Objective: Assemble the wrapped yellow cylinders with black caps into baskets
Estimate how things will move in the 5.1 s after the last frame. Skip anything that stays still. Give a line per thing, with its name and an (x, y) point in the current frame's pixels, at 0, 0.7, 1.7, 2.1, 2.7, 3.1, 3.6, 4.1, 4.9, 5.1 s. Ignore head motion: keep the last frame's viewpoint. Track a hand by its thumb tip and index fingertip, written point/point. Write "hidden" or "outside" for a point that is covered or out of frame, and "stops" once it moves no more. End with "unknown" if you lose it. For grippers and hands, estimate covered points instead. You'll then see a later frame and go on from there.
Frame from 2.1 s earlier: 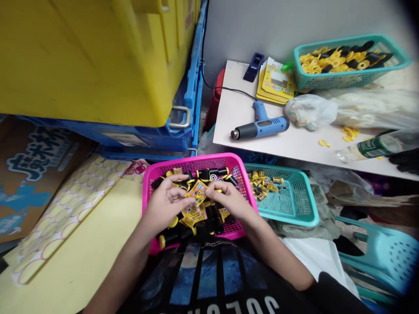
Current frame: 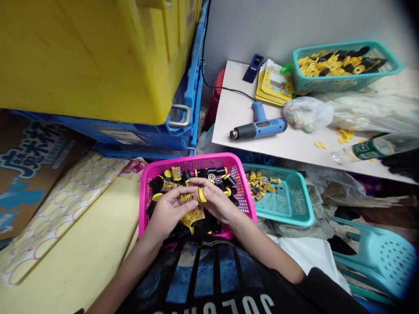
yellow printed label sleeve: (189, 198) (159, 187) hidden hidden hidden hidden hidden hidden hidden hidden
black cylinder with yellow cap: (198, 196) (163, 185) hidden hidden hidden hidden hidden hidden hidden hidden
yellow printed label sleeve: hidden hidden (188, 196) (193, 199) (202, 200) (197, 194) (176, 185) (181, 188) stops
black cylinder with yellow cap: hidden hidden hidden hidden hidden hidden hidden (202, 166) (204, 181) (206, 176)
left hand: (198, 201)/(195, 190) (175, 189)/(171, 180) (185, 201)/(186, 196) (189, 198)/(190, 185) (184, 203)/(185, 181) (200, 199)/(192, 176) (185, 189)/(177, 184) (183, 194)/(178, 180) (184, 185)/(179, 186) (181, 187)/(180, 186)
right hand: (202, 190)/(190, 185) (187, 194)/(188, 191) (193, 198)/(197, 199) (199, 210)/(197, 216) (201, 186)/(206, 179) (201, 184)/(203, 179) (208, 167)/(208, 168) (203, 174)/(196, 163) (202, 174)/(200, 174) (207, 182)/(206, 169)

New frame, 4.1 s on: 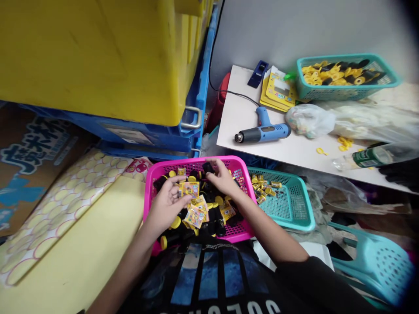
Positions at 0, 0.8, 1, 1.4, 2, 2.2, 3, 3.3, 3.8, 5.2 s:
yellow printed label sleeve: (190, 189) (194, 188) (193, 190) (194, 196) (197, 199) (196, 198) (194, 200) (190, 202) (161, 189) hidden
black cylinder with yellow cap: (209, 168) (213, 183) (216, 178) (209, 186) (208, 190) (210, 191) (203, 199) (198, 201) (164, 187) hidden
left hand: (192, 195)/(186, 181) (194, 187)/(188, 187) (192, 189)/(188, 187) (195, 190)/(194, 186) (200, 196)/(199, 190) (198, 196)/(198, 191) (206, 205)/(204, 193) (201, 207)/(198, 195) (170, 188)/(165, 186) (173, 185)/(172, 183)
right hand: (209, 176)/(203, 164) (211, 177)/(209, 176) (218, 184)/(215, 172) (214, 189)/(209, 178) (211, 191)/(213, 177) (212, 185)/(214, 177) (210, 194)/(196, 192) (204, 195)/(191, 193) (194, 208)/(196, 205) (192, 180)/(184, 181)

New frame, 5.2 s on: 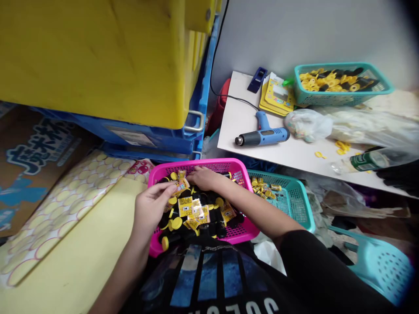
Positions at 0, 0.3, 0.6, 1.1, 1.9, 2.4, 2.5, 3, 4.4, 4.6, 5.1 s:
yellow printed label sleeve: (181, 185) (176, 188) (186, 189) (191, 191) (188, 198) (165, 191) (165, 191) hidden hidden hidden hidden
black cylinder with yellow cap: hidden (193, 177) (205, 177) (203, 187) (195, 197) (169, 191) (170, 191) hidden hidden hidden hidden
yellow printed label sleeve: hidden hidden hidden hidden hidden hidden hidden (195, 197) (181, 183) (183, 187) (191, 192)
black cylinder with yellow cap: hidden hidden hidden hidden hidden hidden hidden hidden hidden (204, 169) (204, 188)
left hand: (175, 186)/(174, 184) (171, 187)/(170, 186) (183, 188)/(180, 187) (192, 187)/(188, 186) (201, 205)/(196, 192) (166, 178)/(164, 175) (161, 176)/(161, 175) (195, 199)/(188, 182) (180, 183)/(178, 180) (184, 186)/(181, 183) (194, 189)/(190, 185)
right hand: (193, 181)/(185, 182) (195, 179)/(188, 173) (210, 178)/(208, 172) (206, 188)/(202, 181) (200, 196)/(187, 191) (186, 205)/(193, 201) (187, 204)/(193, 203) (205, 211)/(201, 199) (202, 178)/(198, 177) (203, 175)/(201, 167) (210, 187)/(205, 181)

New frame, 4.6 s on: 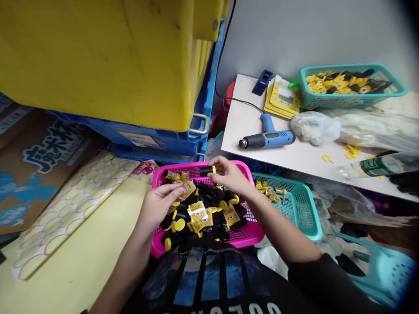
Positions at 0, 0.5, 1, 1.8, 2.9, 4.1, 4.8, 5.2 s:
yellow printed label sleeve: (187, 189) (194, 194) (192, 197) (172, 179) hidden hidden hidden hidden
black cylinder with yellow cap: (207, 171) (208, 190) (203, 195) (176, 178) hidden hidden hidden hidden
yellow printed label sleeve: hidden hidden hidden hidden (204, 197) (193, 184) (190, 187) (190, 189)
black cylinder with yellow cap: hidden hidden hidden hidden hidden hidden (208, 182) (218, 183)
left hand: (187, 188)/(185, 185) (197, 191)/(194, 187) (205, 201)/(199, 189) (181, 181)/(179, 173) (205, 200)/(197, 186) (194, 182)/(189, 179) (188, 185)/(187, 183) (192, 187)/(191, 185)
right hand: (206, 177)/(205, 169) (213, 190)/(209, 184) (208, 191)/(197, 185) (219, 175)/(218, 172) (221, 196)/(210, 193) (214, 180)/(211, 178) (208, 189)/(203, 172) (215, 191)/(216, 180)

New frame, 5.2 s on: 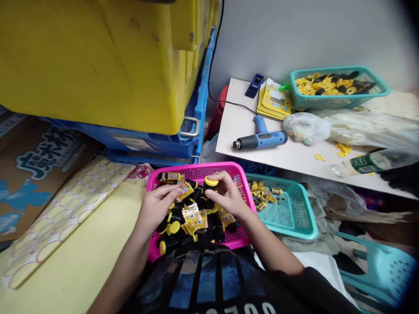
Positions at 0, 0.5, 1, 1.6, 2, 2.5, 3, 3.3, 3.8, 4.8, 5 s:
yellow printed label sleeve: (184, 190) (185, 192) (190, 192) (193, 195) (196, 195) (202, 199) (204, 201) (205, 203) (205, 206) hidden hidden
black cylinder with yellow cap: (211, 184) (215, 195) (224, 194) (225, 199) (228, 197) (224, 187) (220, 198) (216, 200) (211, 205) hidden hidden
left hand: (185, 188)/(185, 186) (183, 189)/(180, 187) (190, 190)/(186, 189) (195, 193)/(193, 192) (197, 194)/(195, 194) (203, 197)/(200, 194) (206, 199)/(204, 194) (210, 202)/(208, 193) (214, 209)/(212, 199) (193, 188)/(188, 170) (181, 185)/(182, 177)
right hand: (208, 192)/(209, 181) (217, 190)/(209, 178) (236, 175)/(212, 175) (225, 180)/(209, 182) (226, 190)/(217, 180) (230, 184)/(225, 175) (225, 190)/(218, 193) (217, 198)/(213, 192) (214, 201)/(207, 199) (204, 198)/(206, 187) (193, 212)/(198, 211)

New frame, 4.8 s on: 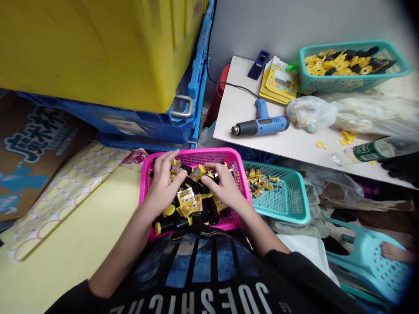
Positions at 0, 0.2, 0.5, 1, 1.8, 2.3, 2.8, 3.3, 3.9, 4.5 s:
yellow printed label sleeve: hidden (185, 205) (184, 203) (185, 183) (181, 175) (183, 178) (179, 177) (186, 177) (203, 179) (215, 180)
black cylinder with yellow cap: hidden hidden hidden hidden hidden hidden hidden (208, 168) (215, 178) (221, 181)
left hand: (185, 172)/(181, 154) (173, 168)/(174, 161) (173, 175)/(176, 173) (191, 190)/(187, 171) (181, 175)/(176, 173) (183, 179)/(180, 175) (181, 177)/(181, 177) (184, 178)/(184, 177) (202, 179)/(201, 175) (223, 184)/(219, 175)
right hand: (197, 182)/(200, 172) (186, 196)/(192, 195) (185, 198)/(189, 197) (194, 197)/(186, 186) (212, 168)/(208, 162) (200, 168)/(204, 162) (207, 166)/(208, 162) (212, 167)/(211, 160) (220, 174)/(216, 172) (231, 176)/(214, 173)

